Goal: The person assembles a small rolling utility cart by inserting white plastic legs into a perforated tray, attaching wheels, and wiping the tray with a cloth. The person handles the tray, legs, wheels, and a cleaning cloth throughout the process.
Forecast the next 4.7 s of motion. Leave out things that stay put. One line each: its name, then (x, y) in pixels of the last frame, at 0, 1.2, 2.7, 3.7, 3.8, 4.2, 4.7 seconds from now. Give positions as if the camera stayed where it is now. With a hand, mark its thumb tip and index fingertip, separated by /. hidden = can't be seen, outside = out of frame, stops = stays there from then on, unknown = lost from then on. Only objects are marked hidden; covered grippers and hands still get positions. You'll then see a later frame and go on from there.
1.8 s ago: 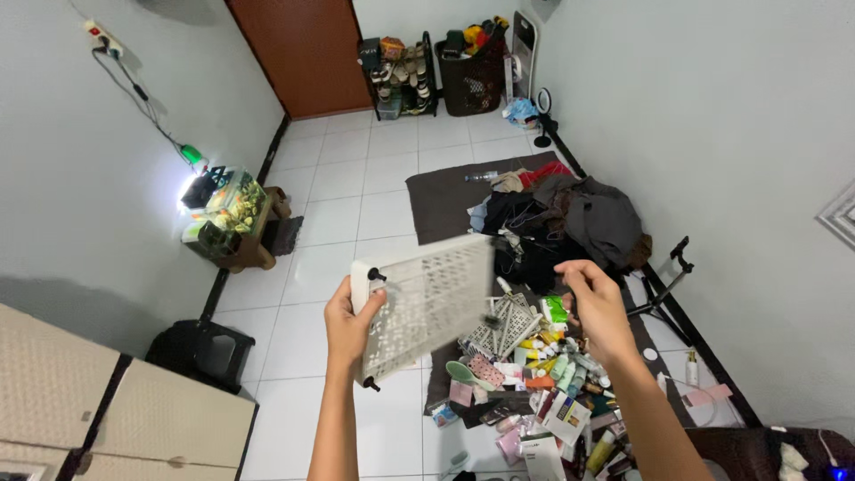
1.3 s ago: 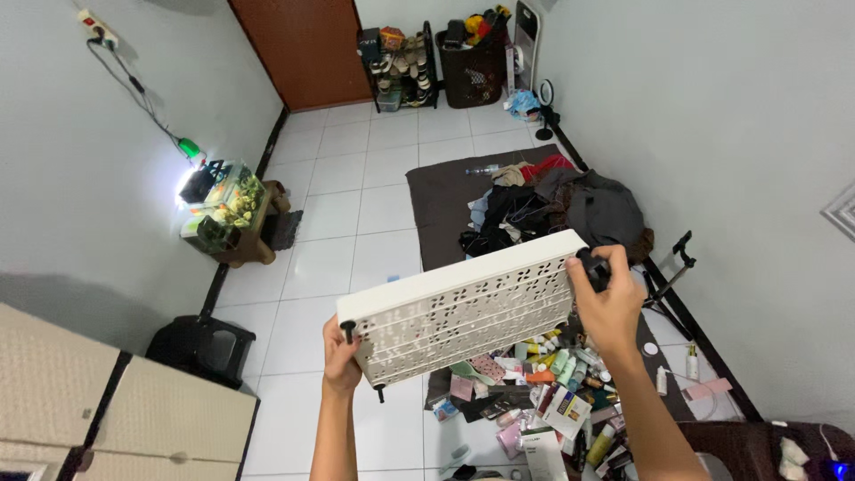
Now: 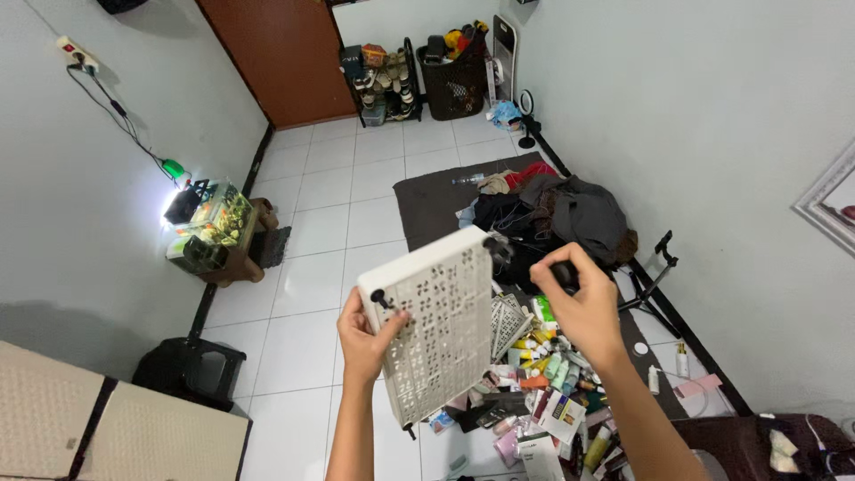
white perforated plastic tray: (434, 325) (339, 304) (405, 332) (440, 357) (446, 359) (470, 364) (470, 369)
black caster wheel: (564, 277) (549, 335) (503, 348) hidden hidden hidden hidden
black caster wheel: (498, 249) (528, 334) (500, 357) hidden hidden hidden hidden
left hand: (404, 313)/(387, 287) (334, 291)/(311, 291) (401, 349)/(396, 352) (435, 372)/(430, 368) (441, 372)/(436, 371) (466, 374)/(461, 372) (464, 373)/(460, 370)
right hand: (534, 268)/(542, 268) (515, 322)/(530, 318) (512, 339)/(503, 341) (507, 381)/(504, 380) (528, 405)/(524, 404) (528, 480)/outside (526, 460)/(528, 464)

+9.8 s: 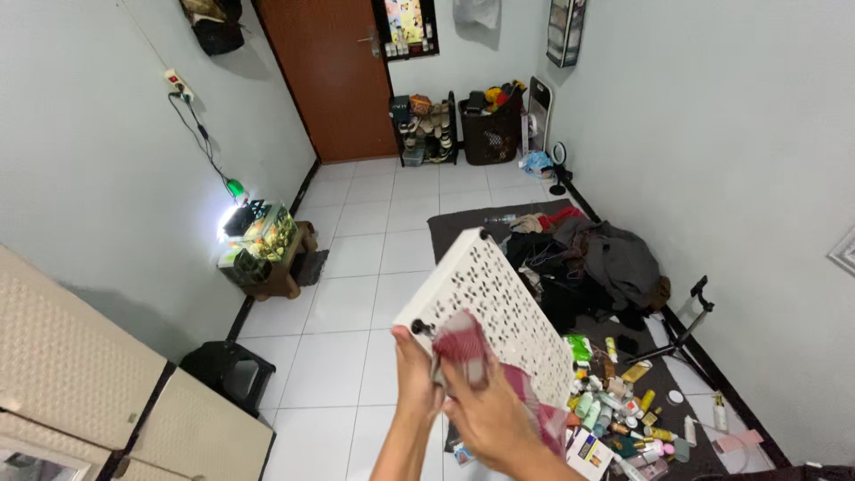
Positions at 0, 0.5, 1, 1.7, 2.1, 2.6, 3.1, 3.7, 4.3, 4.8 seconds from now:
white perforated plastic tray: (492, 321) (501, 326) (478, 329) (508, 316) (479, 385) (470, 394) (411, 393) (481, 400) (440, 404) (454, 407)
red and white checkered cloth: (492, 374) (484, 349) (514, 348) (469, 363) (497, 360) (520, 364) (552, 298) (455, 362) (462, 369) (572, 336)
left hand: (395, 332)/(437, 303) (405, 337)/(446, 309) (389, 347)/(438, 309) (413, 351)/(452, 338) (427, 358)/(464, 356) (435, 387)/(448, 388) (416, 358)/(416, 358) (429, 367)/(436, 349) (460, 388)/(452, 370) (450, 407)/(448, 381)
right hand: (449, 394)/(475, 337) (440, 350)/(439, 318) (490, 326)/(487, 306) (468, 325)/(457, 298) (468, 325)/(442, 312) (513, 291)/(503, 290) (593, 251)/(566, 248) (473, 364)/(489, 318) (494, 364)/(491, 364) (636, 289)/(612, 289)

